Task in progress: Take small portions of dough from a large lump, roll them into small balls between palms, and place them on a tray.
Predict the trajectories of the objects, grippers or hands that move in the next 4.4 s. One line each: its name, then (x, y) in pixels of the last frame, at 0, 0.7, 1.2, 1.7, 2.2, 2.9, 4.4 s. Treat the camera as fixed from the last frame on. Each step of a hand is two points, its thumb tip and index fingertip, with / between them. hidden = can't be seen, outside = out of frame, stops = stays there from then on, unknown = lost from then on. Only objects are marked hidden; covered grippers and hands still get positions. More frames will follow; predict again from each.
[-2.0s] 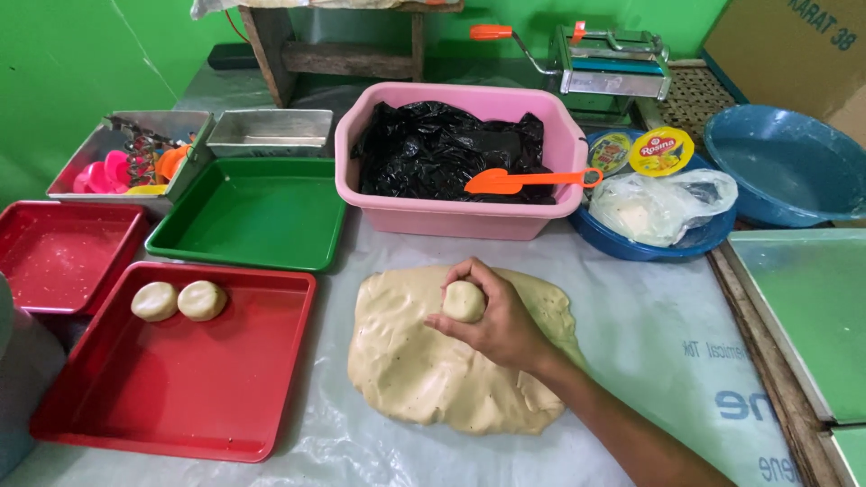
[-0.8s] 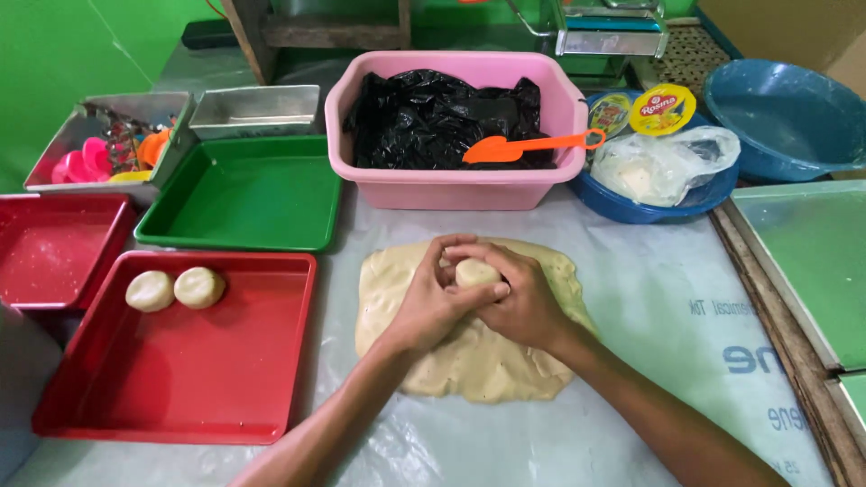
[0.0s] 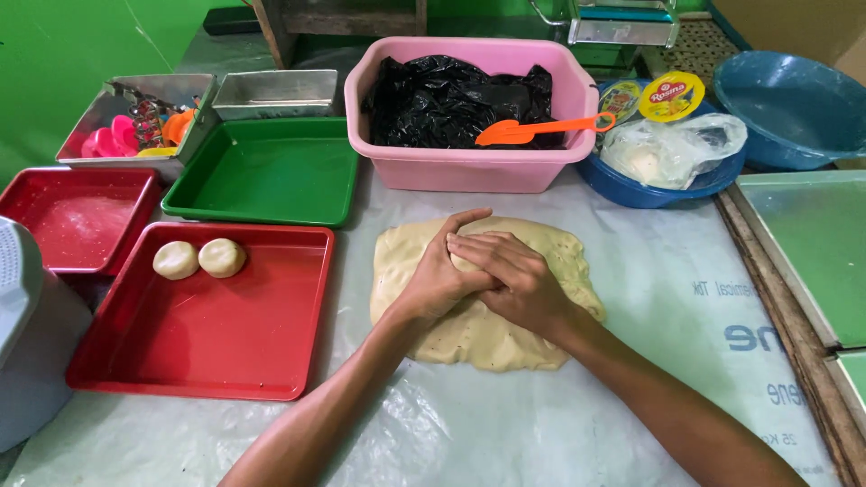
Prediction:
small dough ball: (468, 258) (468, 255) (466, 248) (476, 266) (488, 268) (481, 270) (474, 265)
left hand: (504, 285)/(488, 212) (498, 281)/(474, 205) (455, 236)/(467, 211) (497, 270)/(472, 213) (500, 268)/(472, 216) (495, 265)/(482, 216) (505, 289)/(489, 223)
right hand: (460, 268)/(451, 249) (467, 264)/(453, 240) (459, 273)/(464, 213) (465, 282)/(464, 247) (470, 279)/(471, 252) (461, 288)/(460, 252) (470, 270)/(458, 255)

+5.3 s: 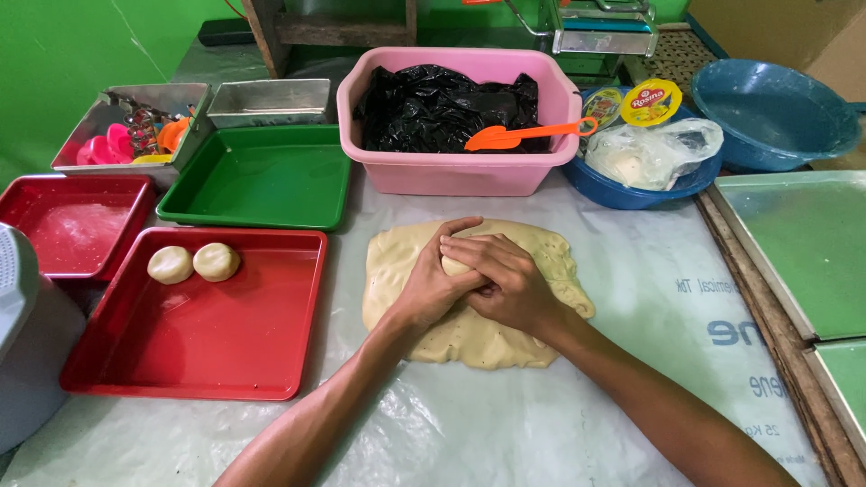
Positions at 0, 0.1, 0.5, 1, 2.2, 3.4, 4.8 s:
small dough ball: (460, 258) (461, 259) (459, 259) (460, 258) (486, 268) (475, 269) (491, 264)
left hand: (492, 281)/(479, 223) (490, 282)/(478, 222) (492, 280)/(476, 218) (491, 279)/(470, 214) (501, 280)/(460, 209) (490, 280)/(468, 217) (487, 259)/(464, 218)

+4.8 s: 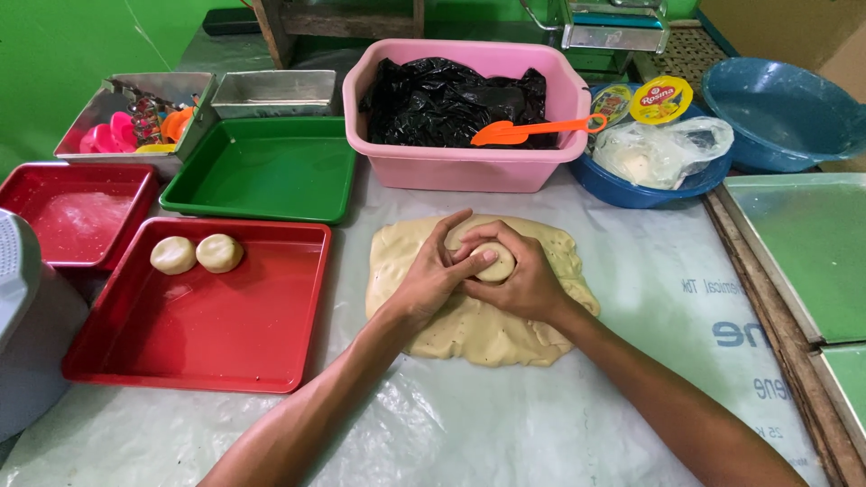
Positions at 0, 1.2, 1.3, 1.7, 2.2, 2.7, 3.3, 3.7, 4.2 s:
small dough ball: (492, 261) (462, 255) (461, 255) (462, 258) stops
left hand: (489, 256)/(466, 215) (497, 276)/(479, 215) (499, 276)/(480, 215) (498, 283)/(471, 210) (490, 280)/(473, 214) (486, 280)/(472, 215) (494, 279)/(471, 209) (491, 279)/(467, 206) (453, 232)/(461, 208)
right hand: (457, 283)/(463, 245) (464, 256)/(455, 245) (460, 259)/(452, 246) (474, 255)/(450, 242) (465, 260)/(447, 247) (448, 269)/(446, 253) (464, 261)/(449, 242) (463, 271)/(448, 239) (445, 285)/(455, 241)

